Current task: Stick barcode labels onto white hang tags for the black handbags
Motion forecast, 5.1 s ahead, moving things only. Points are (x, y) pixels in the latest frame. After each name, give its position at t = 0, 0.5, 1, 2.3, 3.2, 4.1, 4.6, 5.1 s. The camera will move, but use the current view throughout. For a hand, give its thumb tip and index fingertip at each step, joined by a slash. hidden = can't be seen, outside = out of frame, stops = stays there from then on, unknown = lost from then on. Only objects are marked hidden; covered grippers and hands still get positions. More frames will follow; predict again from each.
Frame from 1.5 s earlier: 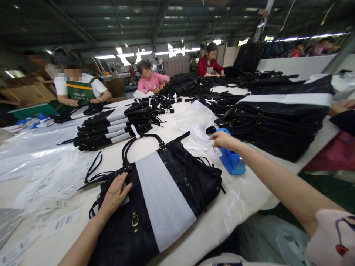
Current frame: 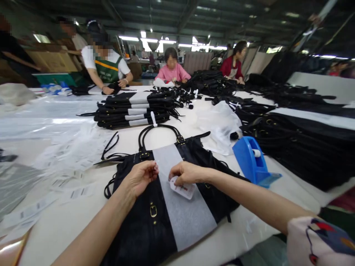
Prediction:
white hang tag in clear packet: (183, 188) (183, 185) (168, 174) (165, 170) (164, 162) (164, 163) (159, 166) (151, 159)
left hand: (156, 164)/(155, 165) (161, 160)/(158, 159) (146, 154)/(141, 151) (145, 154)/(142, 152) (138, 150)/(141, 148) (141, 152)/(143, 148) (139, 152)/(140, 151) (131, 148)/(132, 148)
right hand: (177, 185)/(168, 183) (173, 186)/(166, 177) (149, 158)/(150, 162) (146, 160)/(147, 162) (144, 152)/(149, 156) (145, 152)/(149, 157) (146, 156)/(148, 156) (139, 151)/(143, 154)

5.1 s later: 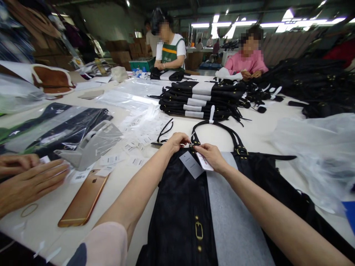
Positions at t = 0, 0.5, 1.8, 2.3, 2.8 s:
white hang tag in clear packet: (204, 160) (196, 158) hidden (190, 148) (181, 152)
left hand: (187, 140)/(188, 140) (195, 151)/(191, 150) unknown

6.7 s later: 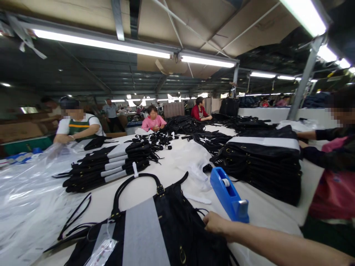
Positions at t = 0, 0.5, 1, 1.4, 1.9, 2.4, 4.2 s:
black handbag with white paper band: (144, 236) (145, 262) outside outside (111, 192) (107, 146) (98, 153)
white hang tag in clear packet: (102, 253) (102, 253) (102, 253) (99, 253) (77, 154) (101, 138) hidden
white barcode label: hidden hidden hidden hidden hidden (112, 210) (49, 260)
right hand: (206, 237)/(203, 233) (197, 229)/(199, 241) (189, 229)/(194, 240) (190, 218)/(187, 211) (168, 150)/(167, 147) (141, 144)/(140, 145) (57, 261)/(62, 252)

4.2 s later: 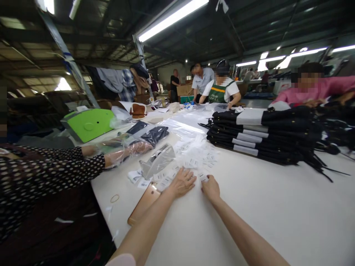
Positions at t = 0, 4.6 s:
left hand: (195, 185)/(198, 179) (223, 212)/(223, 204)

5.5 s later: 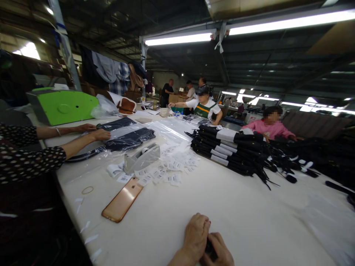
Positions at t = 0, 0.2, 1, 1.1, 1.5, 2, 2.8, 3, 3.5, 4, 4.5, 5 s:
black tape spindle: (210, 249) (209, 249) (210, 246) (212, 248) (218, 245) (225, 251) outside outside outside outside outside outside
small tape rolls in clear wrapper: hidden hidden hidden (203, 241) (217, 225) (218, 223) (218, 223) (218, 223) (218, 223) (218, 223) (218, 223) (217, 217)
left hand: (206, 221)/(210, 226) (206, 223)/(211, 228) (210, 225)/(213, 227) (204, 215)/(208, 217) (196, 200)/(201, 186) (189, 219)/(187, 215) outside outside outside outside/(73, 259) (218, 221)/(217, 220) (217, 224)/(211, 215)
right hand: (202, 248)/(202, 238) (201, 250)/(202, 237) (205, 247)/(204, 236) (206, 248)/(206, 234) (210, 245)/(212, 234) (217, 253)/(218, 238) outside outside outside outside outside outside

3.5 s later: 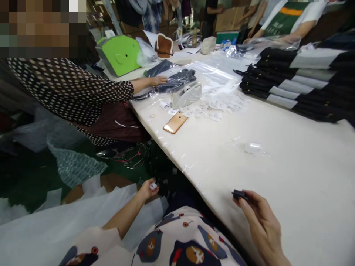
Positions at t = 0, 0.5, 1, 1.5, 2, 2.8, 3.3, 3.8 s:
black tape spindle: (240, 195) (257, 196) (269, 191) (272, 190) (274, 190) (281, 193) hidden hidden
small tape rolls in clear wrapper: (254, 148) (254, 148) (254, 148) (254, 143) (259, 146) (247, 167) (248, 172) (245, 172)
left hand: (156, 180)/(159, 179) (155, 144)/(153, 142) (255, 140)/(255, 141) (253, 146)/(248, 142) (260, 148)/(255, 139) (244, 171)/(253, 161) (242, 176)/(249, 160) (243, 177)/(249, 165)
right hand: (243, 205)/(245, 193) (257, 198)/(257, 193) (267, 191)/(270, 187) (271, 192)/(271, 187) (272, 191)/(272, 187) (294, 206)/(301, 190) (247, 177)/(250, 162) (245, 178)/(249, 166)

